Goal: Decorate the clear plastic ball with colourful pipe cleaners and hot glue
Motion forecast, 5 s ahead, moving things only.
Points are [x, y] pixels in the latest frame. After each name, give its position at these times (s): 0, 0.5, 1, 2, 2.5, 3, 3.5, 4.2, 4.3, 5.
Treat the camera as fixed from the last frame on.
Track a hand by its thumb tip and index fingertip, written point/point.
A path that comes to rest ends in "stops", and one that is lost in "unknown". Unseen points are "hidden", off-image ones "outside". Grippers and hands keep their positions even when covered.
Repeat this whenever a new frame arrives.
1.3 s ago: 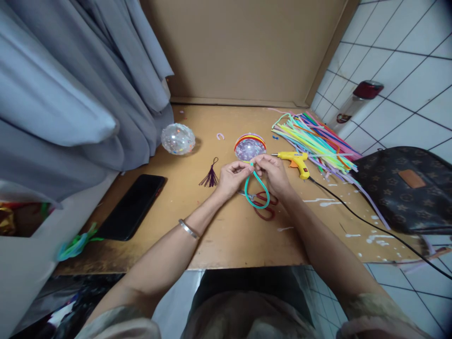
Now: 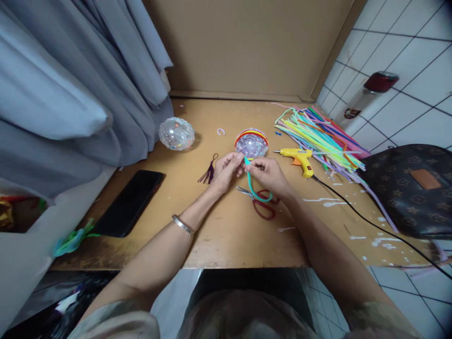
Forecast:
turquoise pipe cleaner loop: [257, 184] [257, 181] [253, 156] [253, 147] [256, 152] [257, 157] [257, 156] [261, 160] [261, 160] [256, 160]
clear ball with red and yellow bands: [251, 144] [251, 144] [251, 144] [253, 142] [254, 141] [257, 138] [257, 138] [257, 136] [258, 137] [257, 144]
small yellow pipe cleaner loop: hidden [248, 158] [248, 158] [248, 158] [248, 158] [248, 158] [248, 158] [254, 137] [255, 137] [255, 154]
left hand: [244, 156]/[244, 164] [246, 166]/[239, 167] [234, 152]/[227, 156] [237, 137]/[232, 146] [235, 143]/[231, 150] [235, 151]/[233, 153] [237, 150]/[233, 154] [241, 148]/[236, 152] [241, 147]/[236, 152] [237, 145]/[232, 149]
right hand: [244, 167]/[249, 176] [249, 175]/[252, 178] [262, 158]/[268, 159] [265, 146]/[268, 141] [270, 153]/[273, 148] [273, 157]/[266, 155] [275, 155]/[273, 151] [280, 137]/[272, 133] [279, 133]/[273, 129] unknown

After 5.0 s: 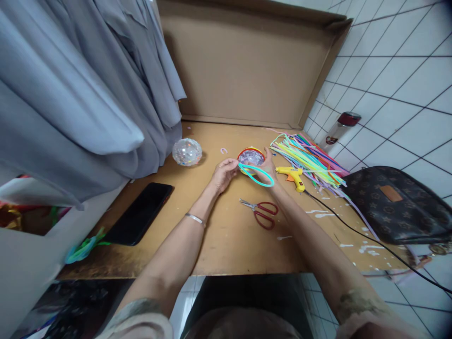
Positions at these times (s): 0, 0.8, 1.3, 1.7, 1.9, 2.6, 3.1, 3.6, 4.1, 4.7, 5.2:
turquoise pipe cleaner loop: [257, 175] [273, 188] [264, 190] stops
clear ball with red and yellow bands: [256, 162] [256, 169] [260, 167] [264, 164] [256, 169] [246, 170] [247, 169] [249, 169] [250, 171] [251, 173] [258, 163]
small yellow pipe cleaner loop: [256, 170] [254, 182] [264, 178] [265, 177] [257, 182] [250, 181] [250, 182] [248, 185] [243, 193] [243, 196] [256, 198]
left hand: [241, 163]/[236, 165] [248, 170]/[243, 172] [241, 179]/[236, 181] [236, 175]/[232, 170] [249, 165]/[237, 150] [251, 163]/[243, 157] [255, 166]/[245, 156] [256, 168]/[246, 157] [258, 170]/[247, 157] [260, 170]/[248, 160] [270, 174]/[252, 150]

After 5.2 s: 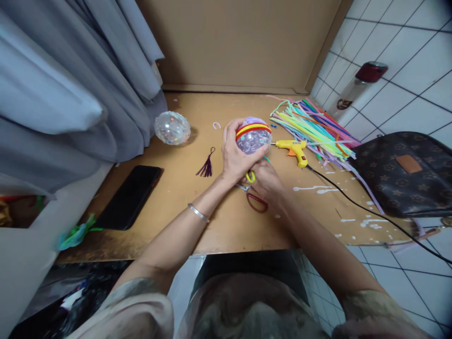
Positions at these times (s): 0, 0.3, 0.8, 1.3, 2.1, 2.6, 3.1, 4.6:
turquoise pipe cleaner loop: [267, 160] [267, 160] [267, 160] [267, 160] [248, 179] [243, 159] [245, 149] [250, 143]
clear ball with red and yellow bands: [253, 137] [249, 136] [243, 136] [243, 134] [232, 138] [239, 142] stops
small yellow pipe cleaner loop: [251, 177] [252, 176] [243, 159] [251, 169] [261, 181] [254, 169] [248, 172] [262, 177]
red-handled scissors: [254, 198] [254, 198] [254, 198] [237, 211] [241, 210] stops
left hand: [268, 148]/[245, 120] [261, 140]/[238, 118] [243, 126]/[230, 124] [248, 124]/[235, 118] [244, 136]/[224, 123] [241, 133]/[236, 129] [231, 125]/[240, 130] [241, 141]/[236, 127]
right hand: [236, 159]/[244, 164] [238, 161]/[251, 169] [242, 157]/[243, 169] [226, 191]/[220, 190] [262, 163]/[260, 166] [262, 145]/[261, 145] [265, 146]/[265, 147] [261, 181]/[260, 182]

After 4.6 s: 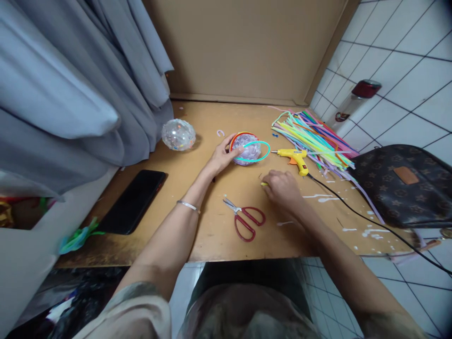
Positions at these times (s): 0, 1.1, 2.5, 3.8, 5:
turquoise pipe cleaner loop: [254, 151] [245, 151] [246, 152] [248, 149] [244, 150]
small yellow pipe cleaner loop: [264, 184] [234, 169] stops
left hand: [245, 149]/[239, 135] [238, 148]/[232, 140] [233, 153]/[226, 152] [230, 150]/[225, 151] [232, 149]/[226, 150]
right hand: [263, 188]/[262, 189] [260, 150]/[260, 153] [261, 151]/[263, 153] unknown

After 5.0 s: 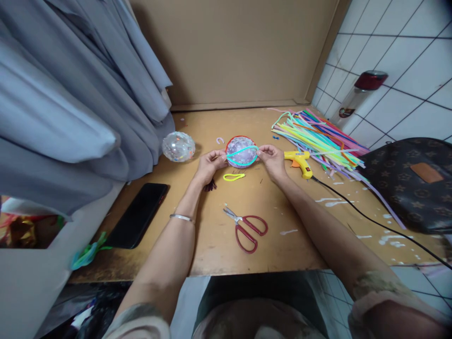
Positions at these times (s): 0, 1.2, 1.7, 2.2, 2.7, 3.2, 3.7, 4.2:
right hand: [254, 150]/[259, 152] [257, 151]/[261, 154] [257, 152]/[261, 155] [257, 151]/[261, 155] [257, 151]/[260, 155] [256, 154]/[258, 156] [257, 159]/[257, 160] [259, 153]/[261, 157]

